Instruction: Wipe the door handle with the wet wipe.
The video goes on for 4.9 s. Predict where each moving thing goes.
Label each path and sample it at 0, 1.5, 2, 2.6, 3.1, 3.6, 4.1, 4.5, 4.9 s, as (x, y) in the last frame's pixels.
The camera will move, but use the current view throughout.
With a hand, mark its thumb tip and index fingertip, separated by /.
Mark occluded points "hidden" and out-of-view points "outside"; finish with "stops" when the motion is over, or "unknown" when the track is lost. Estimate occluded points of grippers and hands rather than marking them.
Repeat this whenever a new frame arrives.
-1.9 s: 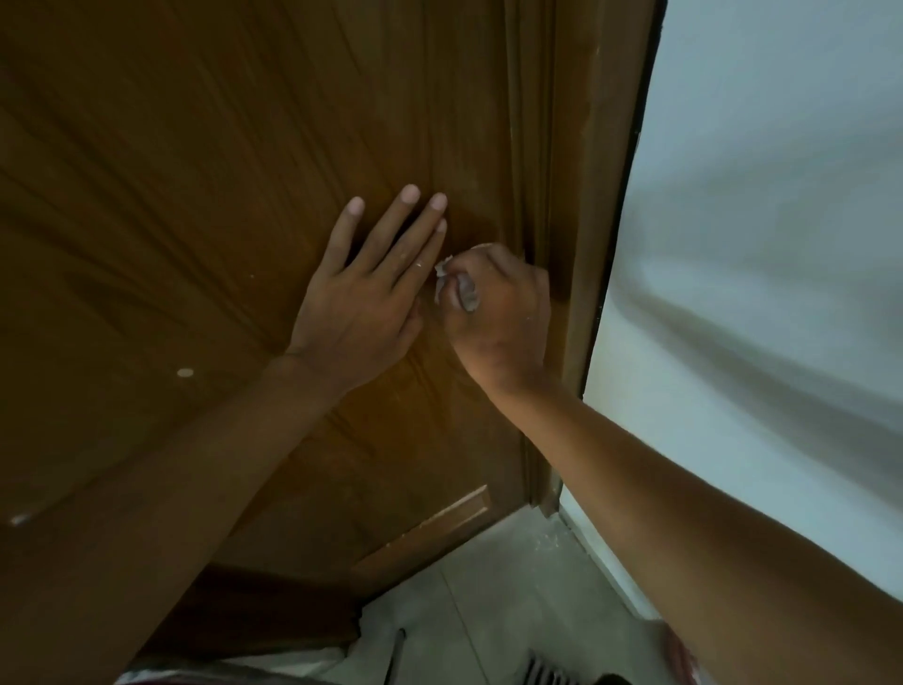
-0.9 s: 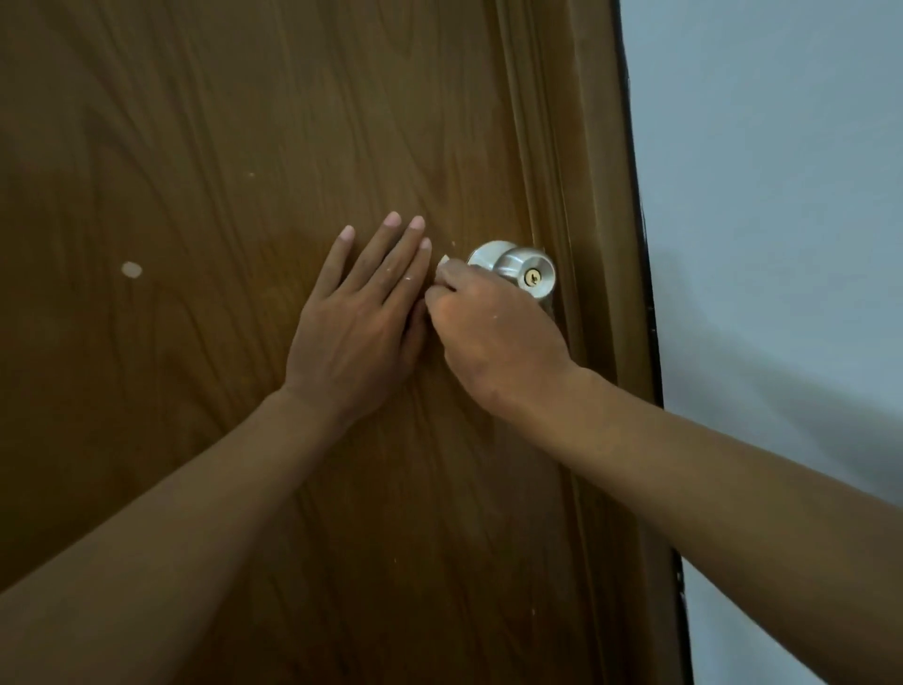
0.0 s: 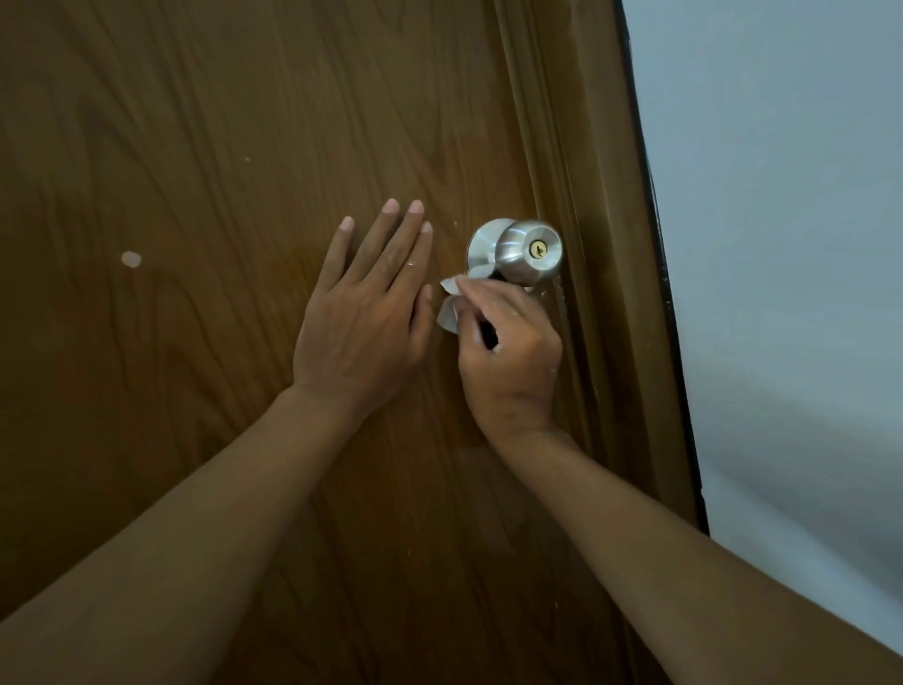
small white wet wipe: (457, 297) (481, 302) (526, 306) (522, 307) (547, 285) (549, 290) (563, 272) (537, 292) (530, 292)
left hand: (422, 278)/(411, 217) (418, 287)/(411, 221) (428, 282)/(422, 216) (457, 274)/(448, 208) stops
right hand: (469, 300)/(470, 276) (487, 314)/(489, 299) (532, 314)/(532, 299) (530, 317)/(530, 300) (538, 322)/(543, 284) (551, 324)/(549, 287) (549, 286)/(544, 279) (537, 302)/(535, 288) (548, 271)/(550, 245)

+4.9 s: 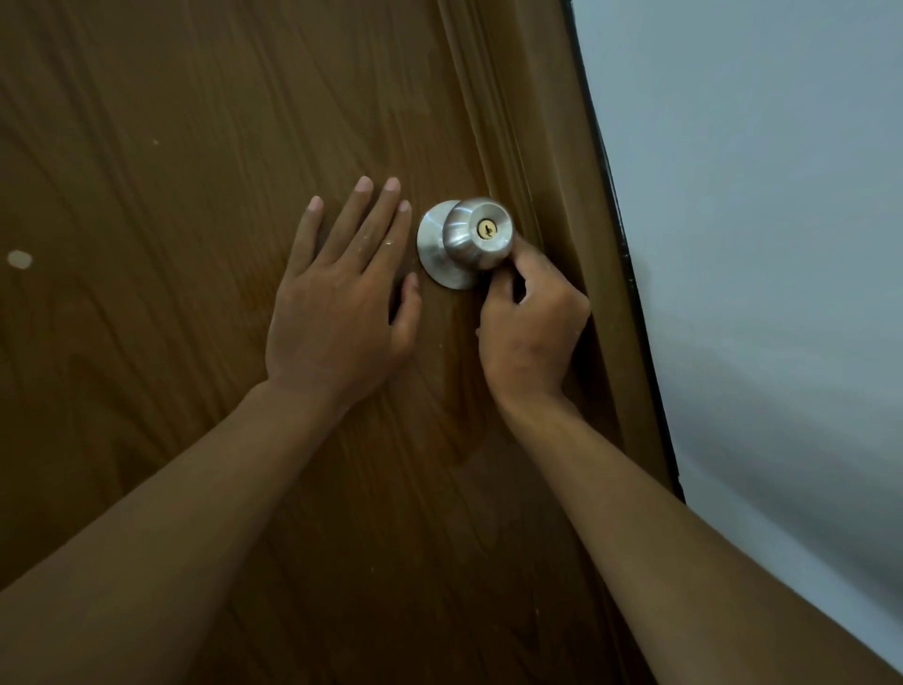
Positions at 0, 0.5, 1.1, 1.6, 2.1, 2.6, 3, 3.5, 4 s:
small white wet wipe: (487, 276) (478, 277) (466, 277) (437, 267) (468, 280) (512, 220) (507, 259) stops
left hand: (405, 266)/(389, 195) (406, 268)/(390, 194) (406, 266)/(392, 191) (383, 267)/(378, 194) (386, 271)/(381, 198) stops
right hand: (504, 253)/(505, 225) (496, 264)/(515, 242) (473, 283)/(474, 267) (439, 279)/(444, 259) (473, 279)/(476, 262) (497, 256)/(501, 237) (486, 277)/(486, 259) (477, 271)/(479, 263) (501, 245)/(494, 238)

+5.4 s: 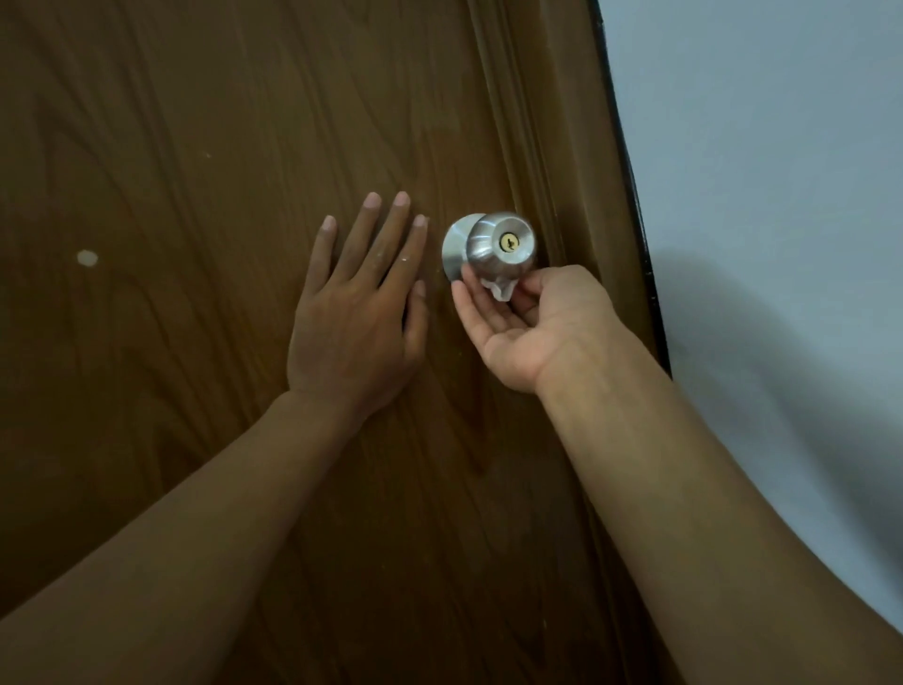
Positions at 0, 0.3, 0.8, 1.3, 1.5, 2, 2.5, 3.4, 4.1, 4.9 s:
small white wet wipe: (498, 288) (468, 256) (493, 236) (520, 214) (536, 217) (525, 209) (548, 207) (497, 232) (498, 217) (491, 239)
left hand: (416, 277)/(409, 209) (418, 278)/(410, 211) (415, 278)/(408, 210) (415, 277)/(408, 209) (415, 277)/(408, 209) (416, 279)/(409, 212) (492, 300)/(458, 201) (514, 268)/(482, 195) (519, 260)/(489, 190) (509, 262)/(478, 193)
right hand: (507, 269)/(481, 264) (511, 262)/(464, 244) (514, 241)/(512, 243) (513, 228)/(518, 240) (525, 233)/(536, 241) (526, 212)/(524, 213) (542, 220)/(558, 194) (507, 223)/(510, 206) (510, 209)/(506, 196) (501, 233)/(500, 210)

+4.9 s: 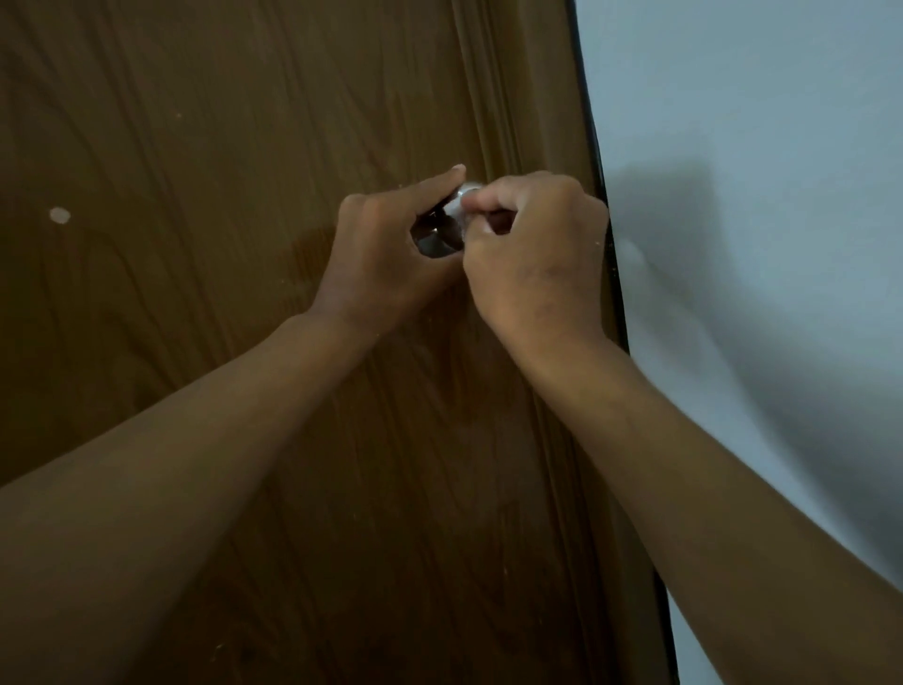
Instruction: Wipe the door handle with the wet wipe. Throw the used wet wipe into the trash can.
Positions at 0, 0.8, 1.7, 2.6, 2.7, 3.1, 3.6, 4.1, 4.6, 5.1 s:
small white wet wipe: (457, 206) (472, 200) (463, 200) (461, 207) (452, 215) (438, 110) (492, 21) hidden hidden hidden
left hand: (476, 229)/(448, 160) (483, 230)/(452, 158) (484, 226)/(455, 156) (482, 228)/(458, 159) (480, 227)/(459, 163) (441, 162)/(445, 129) (432, 99)/(440, 102) unknown
right hand: (466, 200)/(466, 178) (484, 188)/(480, 170) (476, 188)/(473, 170) (473, 200)/(471, 185) (465, 208)/(462, 193) (462, 131)/(461, 131) (490, 3)/(503, 37) unknown

